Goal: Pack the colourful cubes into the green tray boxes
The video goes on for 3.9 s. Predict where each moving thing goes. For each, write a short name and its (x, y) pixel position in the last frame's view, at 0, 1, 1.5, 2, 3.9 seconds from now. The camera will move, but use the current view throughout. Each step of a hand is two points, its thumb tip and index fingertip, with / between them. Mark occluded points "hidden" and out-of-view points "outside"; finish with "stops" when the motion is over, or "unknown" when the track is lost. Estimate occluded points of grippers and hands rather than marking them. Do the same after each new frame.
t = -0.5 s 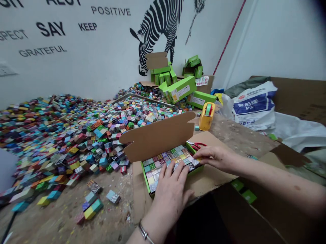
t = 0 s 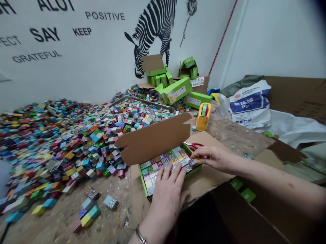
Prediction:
green Module World box: (167, 171) (170, 173) (163, 176) (163, 176) hidden
light blue and grey cube piece: (111, 202) (111, 202) (110, 205) (152, 163) hidden
left hand: (188, 192)/(186, 170) (202, 199)/(193, 171) outside/(88, 238) (130, 223)/(128, 205) unknown

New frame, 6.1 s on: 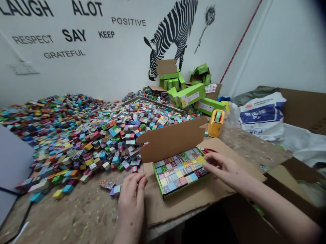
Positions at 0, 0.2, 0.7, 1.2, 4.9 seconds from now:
green Module World box: (181, 172) (183, 171) (183, 169) (182, 170) (184, 179)
left hand: (144, 181)/(145, 174) (161, 181)/(158, 165) (189, 190)/(184, 171) (188, 189)/(184, 170) (146, 180)/(151, 169)
right hand: (201, 165)/(201, 166) (205, 158)/(208, 161) (200, 159)/(201, 152) (200, 159)/(198, 156) (207, 160)/(201, 158)

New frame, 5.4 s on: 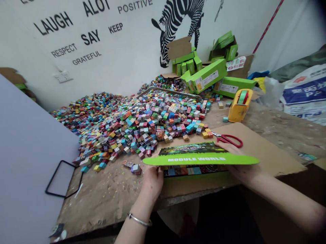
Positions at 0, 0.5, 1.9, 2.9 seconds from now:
green Module World box: (196, 163) (196, 163) (187, 168) (188, 163)
left hand: (161, 164)/(162, 151) (164, 171)/(167, 162) (165, 183)/(164, 168) (169, 181)/(169, 164)

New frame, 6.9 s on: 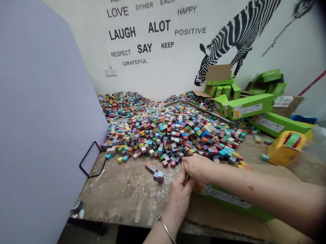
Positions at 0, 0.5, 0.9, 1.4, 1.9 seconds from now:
green Module World box: (228, 195) (230, 188) (237, 186) (234, 184) (238, 188)
left hand: (197, 176)/(195, 166) (196, 177)/(198, 164) (213, 184)/(210, 163) (215, 179)/(218, 164) (218, 187)/(220, 162)
right hand: (193, 172)/(187, 171) (204, 166)/(192, 155) (220, 174)/(211, 168) (244, 174)/(234, 167) (257, 165)/(242, 163)

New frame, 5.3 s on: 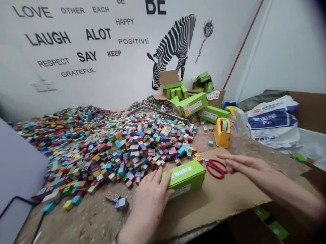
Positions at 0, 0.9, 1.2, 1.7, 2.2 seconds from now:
green Module World box: (181, 180) (182, 180) (181, 180) (181, 176) (224, 228)
left hand: (169, 190)/(170, 172) (169, 191)/(171, 166) (169, 190)/(175, 175) (167, 187)/(174, 174) (204, 234)/(216, 217)
right hand: (226, 159)/(220, 157) (179, 182)/(184, 177) (178, 183)/(184, 179) (181, 189)/(187, 163) (222, 193)/(211, 199)

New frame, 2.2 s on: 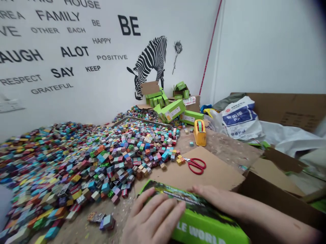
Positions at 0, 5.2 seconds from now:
nested empty green tray boxes: (172, 111) (170, 126)
right hand: (194, 187)/(189, 196) (148, 108)/(156, 108)

